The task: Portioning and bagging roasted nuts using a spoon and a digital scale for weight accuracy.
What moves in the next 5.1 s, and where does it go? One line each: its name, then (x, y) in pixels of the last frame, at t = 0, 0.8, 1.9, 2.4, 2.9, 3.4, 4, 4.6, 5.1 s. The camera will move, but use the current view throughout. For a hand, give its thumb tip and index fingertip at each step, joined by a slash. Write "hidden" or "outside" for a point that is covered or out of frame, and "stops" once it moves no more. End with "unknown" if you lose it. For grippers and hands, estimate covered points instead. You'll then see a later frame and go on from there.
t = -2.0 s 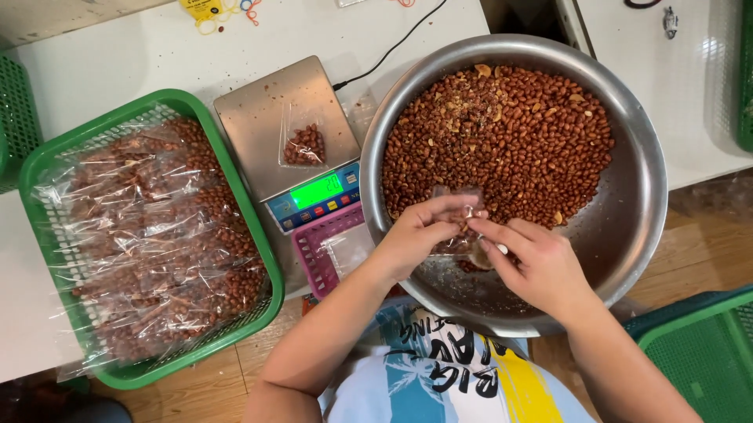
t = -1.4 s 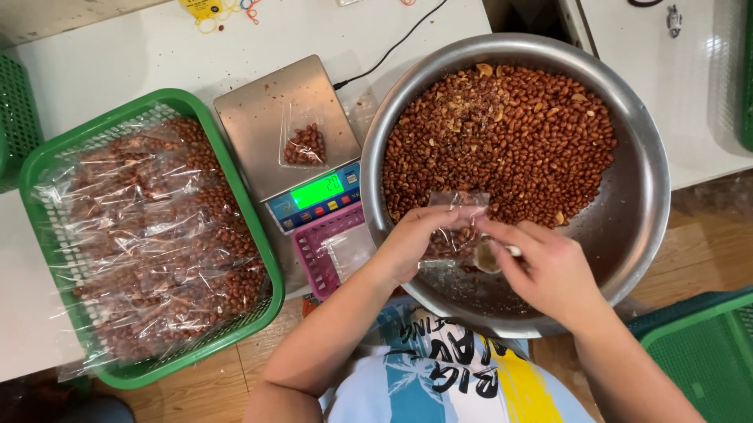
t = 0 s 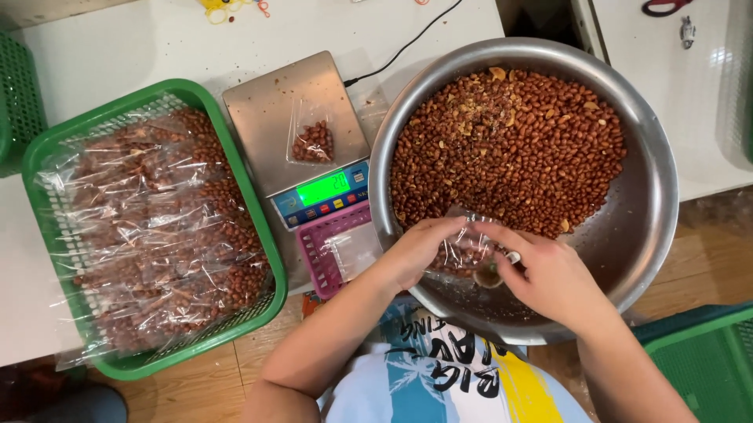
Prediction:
white plastic spoon: (499, 267) (487, 256) (484, 259) (488, 255) (500, 254) (504, 246) (490, 252) (484, 256) (485, 257)
small clear bag of nuts: (464, 247) (302, 132) (302, 132) (302, 132) (302, 132) (302, 132) (230, 76) (453, 207) (462, 230)
small clear bag of nuts: (311, 136) (250, 78) (460, 216) (462, 221) (465, 238) (348, 160) (290, 123) stops
left hand: (467, 218)/(474, 221) (253, 89)/(262, 77) (457, 234)/(470, 188) (462, 226)/(481, 202) (463, 217)/(479, 223) (355, 152)/(365, 152) (235, 79)/(227, 62) (463, 221)/(446, 187) (462, 211)/(475, 208)
right hand: (502, 258)/(478, 227) (494, 249)/(486, 212) (487, 246)/(470, 236) (494, 243)/(474, 232) (508, 244)/(481, 217) (516, 240)/(510, 196) (500, 247)/(491, 210) (489, 245)/(474, 219) (491, 247)/(471, 219)

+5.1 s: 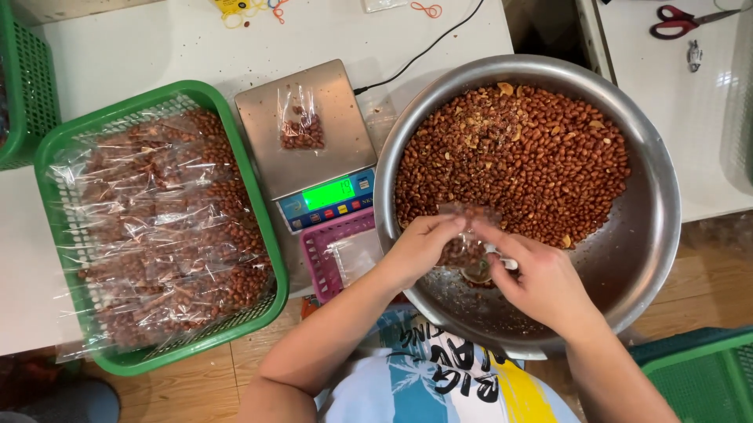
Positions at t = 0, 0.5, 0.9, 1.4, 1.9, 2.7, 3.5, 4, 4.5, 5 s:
white plastic spoon: (488, 267) (494, 253) (478, 235) (475, 236) (473, 232) (507, 227) (467, 205) (494, 214) (477, 230) (529, 211)
small clear bag of nuts: (466, 240) (399, 225) (169, 310) (56, 299) (40, 202) (84, 159) stops
small clear bag of nuts: (301, 125) (301, 125) (301, 125) (301, 125) (301, 125) (301, 125) (301, 125) (301, 125) (301, 125) (290, 109)
small clear bag of nuts: hidden hidden hidden hidden hidden hidden (354, 246) (403, 225) (442, 232) (312, 130)
left hand: (467, 220)/(480, 218) (405, 225)/(409, 222) (166, 311)/(154, 303) (71, 304)/(26, 293) (55, 211)/(2, 201) (233, 201)/(243, 188) (335, 240)/(342, 239) (387, 239)/(380, 214) (453, 266)/(460, 217) (300, 105)/(315, 113)
right hand: (494, 257)/(476, 229) (507, 248)/(501, 207) (493, 238)/(487, 233) (492, 240)/(484, 225) (485, 234)/(490, 225) (507, 213)/(511, 217) (490, 193)/(480, 198) (527, 203)/(511, 204) (493, 249)/(475, 239) (554, 228)/(550, 221)

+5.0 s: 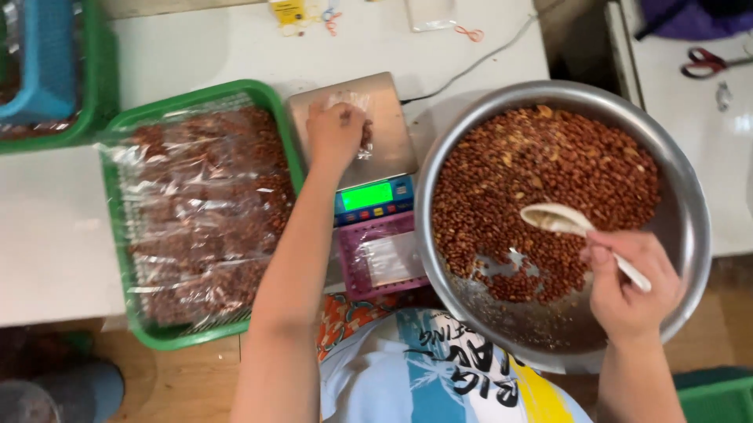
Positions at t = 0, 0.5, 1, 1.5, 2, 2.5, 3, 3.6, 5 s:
white plastic spoon: (574, 228) (561, 231) (526, 225) (526, 246) (492, 226) (511, 230) (576, 236) (615, 224) (575, 227)
small clear bag of nuts: (344, 115) (222, 90) (150, 146) (157, 141) stops
small clear bag of nuts: (362, 136) (354, 149) (354, 149) (354, 149) (354, 149) (354, 149) (354, 149) (354, 149) (482, 241)
small clear bag of nuts: hidden hidden hidden hidden hidden (358, 214) (486, 240) (471, 206) (360, 152)
left hand: (354, 112)/(366, 121) (235, 91)/(238, 82) (173, 128)/(125, 132) (248, 141)/(247, 137) (384, 245)/(388, 231) (352, 219)/(356, 223) (475, 239)/(472, 240) (477, 202)/(485, 211) (481, 269)/(488, 224)
right hand: (599, 246)/(594, 239) (588, 240)/(584, 232) (547, 231)/(545, 221) (525, 235)/(545, 248) (495, 211)/(493, 240) (535, 226)/(521, 227) (613, 239)/(596, 232) (642, 262)/(635, 250) (610, 236)/(601, 228)

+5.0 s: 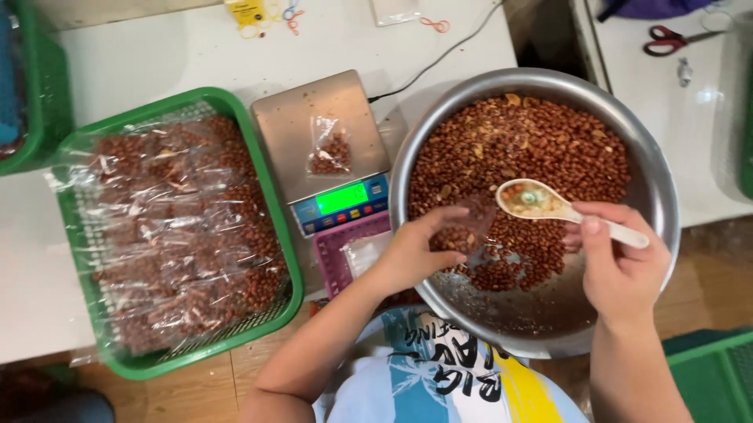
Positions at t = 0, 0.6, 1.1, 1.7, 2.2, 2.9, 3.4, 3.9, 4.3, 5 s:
white plastic spoon: (555, 209) (539, 217) (527, 220) (480, 231) (457, 208) (499, 217) (503, 233) (545, 223) (541, 213) (482, 248)
small clear bag of nuts: (464, 231) (345, 146) (328, 165) (328, 165) (328, 165) (328, 165) (328, 165) (321, 139) (142, 131) hidden
small clear bag of nuts: (329, 149) (326, 127) (148, 114) hidden hidden hidden hidden hidden hidden hidden
small clear bag of nuts: hidden hidden hidden hidden (383, 256) (422, 233) (467, 232) (336, 167) stops
left hand: (464, 260)/(468, 213) (336, 133)/(344, 133) (146, 115)/(144, 102) (361, 217)/(358, 227) (380, 259)/(381, 250) (415, 244)/(407, 236) (481, 258)/(482, 223) (341, 142)/(319, 130) (115, 124)/(108, 132) (371, 236)/(371, 234)
right hand: (590, 215)/(581, 208) (562, 239)/(560, 228) (554, 231)/(550, 217) (485, 224)/(488, 227) (472, 196)/(464, 197) (542, 206)/(522, 203) (523, 256)/(508, 247) (577, 247)/(569, 234) (571, 228)/(567, 217) (491, 230)/(499, 234)

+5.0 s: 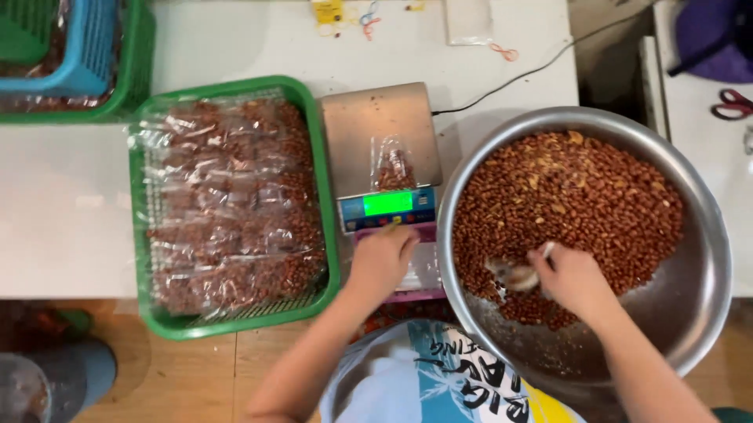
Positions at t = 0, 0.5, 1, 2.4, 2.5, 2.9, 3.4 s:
white plastic spoon: (524, 274) (513, 236) (541, 251) (514, 247) (491, 251) (492, 250) (553, 246)
small clear bag of nuts: (393, 168) (393, 168) (393, 168) (365, 127) (356, 113) (436, 153) (479, 221)
small clear bag of nuts: hidden (412, 256) (448, 238) (388, 151) stops
left hand: (417, 241)/(416, 239) (405, 252)/(408, 252) (433, 240)/(430, 236) (386, 137)/(370, 119) (353, 116)/(360, 104) (427, 156)/(427, 142) (481, 258)/(475, 192)
right hand: (537, 257)/(542, 263) (529, 227)/(517, 227) (580, 247)/(561, 244) (528, 254)/(522, 247) (502, 255)/(499, 248) (513, 247)/(504, 245) (593, 249)/(577, 244)

